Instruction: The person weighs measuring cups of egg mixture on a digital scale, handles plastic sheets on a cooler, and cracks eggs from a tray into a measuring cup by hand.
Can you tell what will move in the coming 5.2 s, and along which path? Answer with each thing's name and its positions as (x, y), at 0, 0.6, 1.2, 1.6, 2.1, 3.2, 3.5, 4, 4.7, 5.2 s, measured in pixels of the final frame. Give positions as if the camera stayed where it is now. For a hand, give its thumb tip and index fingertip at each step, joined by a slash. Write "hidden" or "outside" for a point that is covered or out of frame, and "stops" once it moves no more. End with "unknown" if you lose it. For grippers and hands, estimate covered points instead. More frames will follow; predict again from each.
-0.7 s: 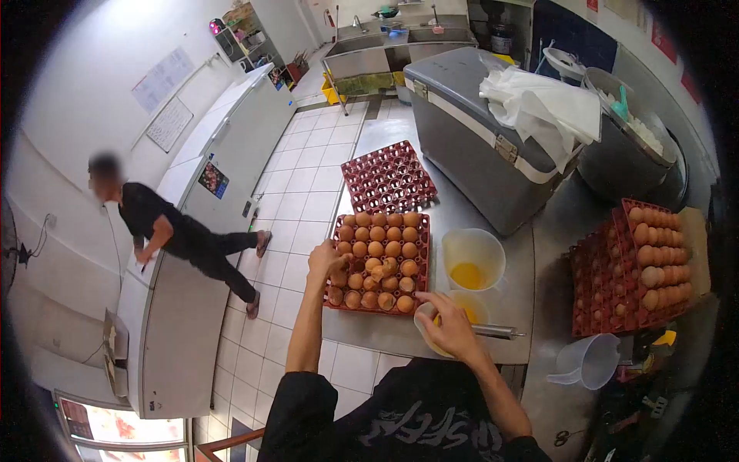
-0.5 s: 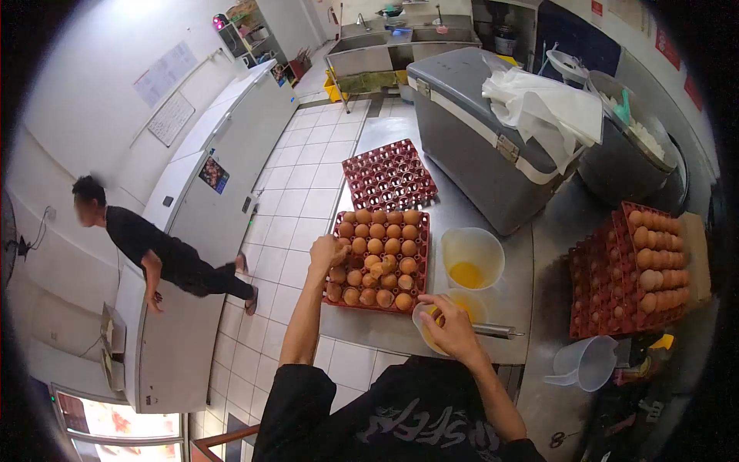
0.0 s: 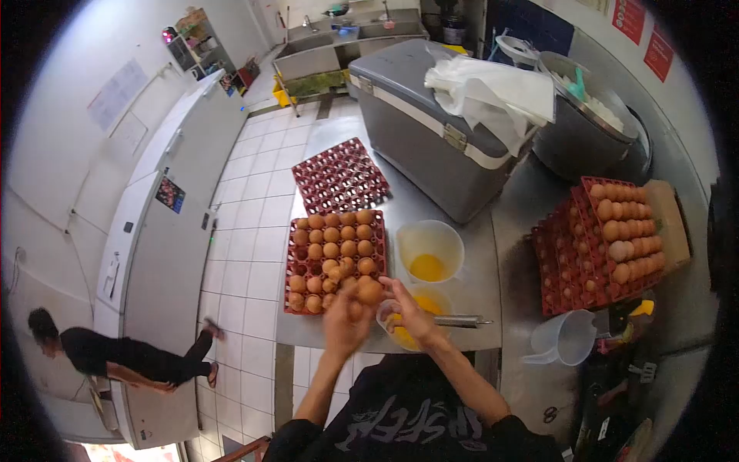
brown egg: (368, 291) (424, 308) (426, 315) (423, 317) (421, 311) (308, 285) (314, 267) stops
brown egg: (353, 310) (384, 314) (399, 317) (401, 326) (396, 326) hidden hidden hidden (384, 321) (400, 320)
brown egg: (315, 251) (315, 251) (315, 251) (315, 251) (315, 251) (315, 251) (311, 252) (304, 260) (426, 316) (428, 320)
left hand: (372, 300)/(357, 281) (397, 313)/(386, 295) (412, 318)/(409, 302) (417, 328)/(416, 304) (408, 324)/(416, 300) (316, 273)/(298, 262) (311, 248)/(299, 248) (324, 251)/(307, 238) (401, 325)/(385, 299) (412, 324)/(401, 300)
right hand: (394, 282)/(378, 284) (433, 300)/(420, 292) (435, 308)/(427, 299) (421, 327)/(422, 302) (432, 322)/(426, 296) (401, 325)/(402, 300) (408, 325)/(407, 309) (407, 323)/(403, 316) (432, 310)/(428, 297) (436, 310)/(425, 299)

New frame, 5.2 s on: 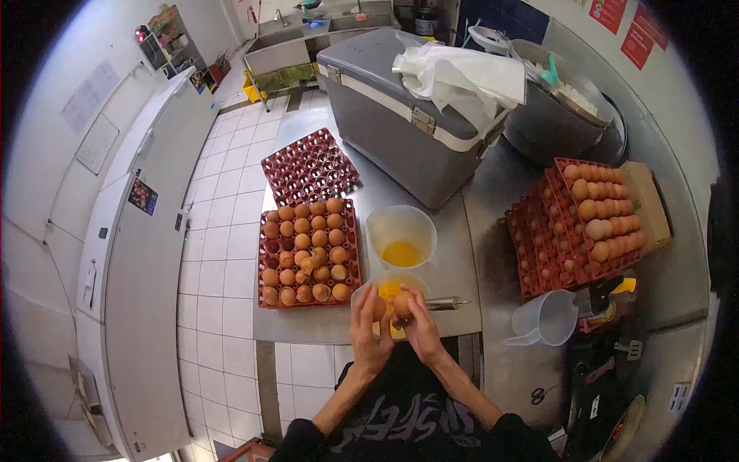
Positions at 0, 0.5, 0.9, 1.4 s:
brown egg: (375, 307) (393, 303) stops
brown egg: (403, 305) (415, 313) stops
left hand: (387, 310)/(374, 286) (388, 301)/(385, 286) (387, 307)/(387, 285) (386, 304)/(390, 279)
right hand: (412, 296)/(400, 284) (396, 312)/(398, 290) (400, 310)/(402, 285) (406, 311)/(399, 282)

